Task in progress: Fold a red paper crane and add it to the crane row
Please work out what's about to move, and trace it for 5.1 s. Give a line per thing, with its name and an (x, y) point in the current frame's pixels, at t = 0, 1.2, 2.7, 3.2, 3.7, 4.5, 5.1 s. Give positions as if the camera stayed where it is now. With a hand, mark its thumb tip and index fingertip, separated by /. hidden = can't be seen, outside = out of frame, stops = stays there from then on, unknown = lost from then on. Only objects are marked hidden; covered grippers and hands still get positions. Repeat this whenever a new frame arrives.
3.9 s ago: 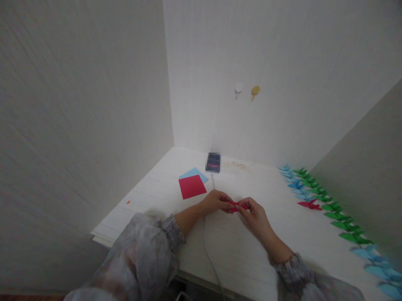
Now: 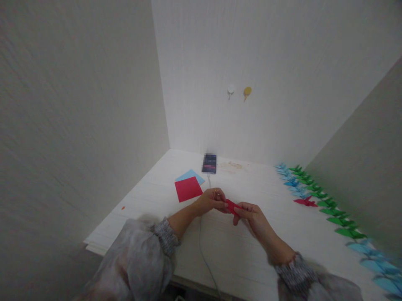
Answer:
right hand: (235, 207)/(233, 213) (233, 207)/(231, 212) (232, 202)/(228, 204) (234, 201)/(230, 209) (233, 203)/(230, 210) (229, 205)/(228, 210) (229, 205)/(227, 211)

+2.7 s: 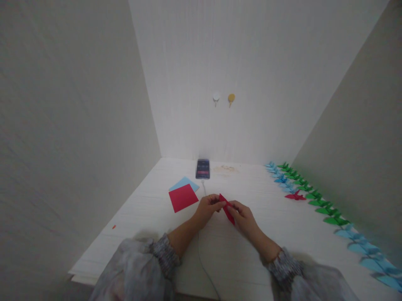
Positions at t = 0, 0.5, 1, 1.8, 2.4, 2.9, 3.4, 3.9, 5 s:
left hand: (226, 203)/(226, 204) (224, 204)/(225, 202) (223, 207)/(222, 204) (221, 205)/(221, 201) (224, 208)/(222, 198) (223, 207)/(223, 195) (221, 202)/(219, 195) (222, 203)/(216, 192) (223, 210)/(224, 208)
right hand: (228, 206)/(224, 208) (229, 204)/(226, 213) (228, 207)/(226, 214) (225, 209)/(224, 214) (225, 209)/(224, 216) (224, 210)/(223, 218) (225, 211)/(225, 219) (225, 210)/(225, 216) (231, 218)/(224, 216)

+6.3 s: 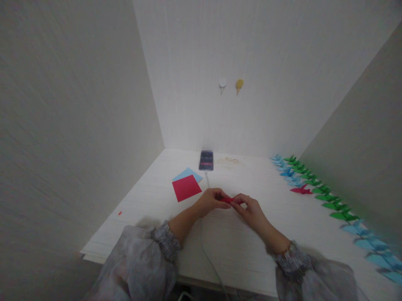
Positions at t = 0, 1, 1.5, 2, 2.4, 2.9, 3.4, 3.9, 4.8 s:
partly folded red paper crane: (229, 201) (233, 202) (232, 205) (231, 208) (229, 188) (229, 194) (229, 196) stops
left hand: (230, 207)/(229, 200) (230, 209)/(229, 198) (229, 211)/(228, 198) (231, 211)/(231, 207) (228, 192)/(225, 186) (229, 195)/(225, 189) (229, 198)/(225, 190) (229, 199)/(226, 192) (228, 199)/(228, 196)
right hand: (232, 203)/(233, 205) (233, 205)/(243, 198) (233, 207)/(241, 198) (232, 208)/(238, 196) (232, 194)/(233, 192) (232, 194)/(232, 195) (232, 196)/(234, 192) (233, 198)/(232, 194) (234, 197)/(233, 197)

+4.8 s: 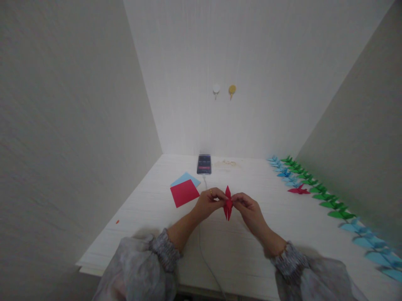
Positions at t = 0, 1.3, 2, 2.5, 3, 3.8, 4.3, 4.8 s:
left hand: (227, 203)/(226, 200) (228, 202)/(227, 199) (226, 202)/(225, 198) (228, 203)/(223, 197) (227, 200)/(221, 193) stops

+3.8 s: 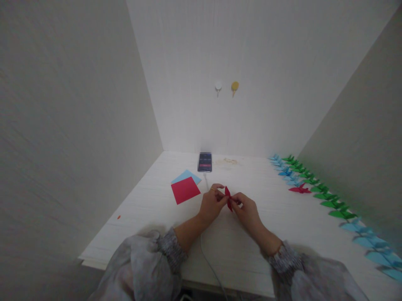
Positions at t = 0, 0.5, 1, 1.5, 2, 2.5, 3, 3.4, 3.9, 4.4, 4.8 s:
left hand: (228, 197)/(224, 188) (228, 199)/(223, 187) (230, 199)/(223, 189) (230, 199)/(228, 193) (231, 200)/(226, 194) (231, 200)/(228, 196) (230, 201)/(229, 197) (231, 199)/(224, 192) stops

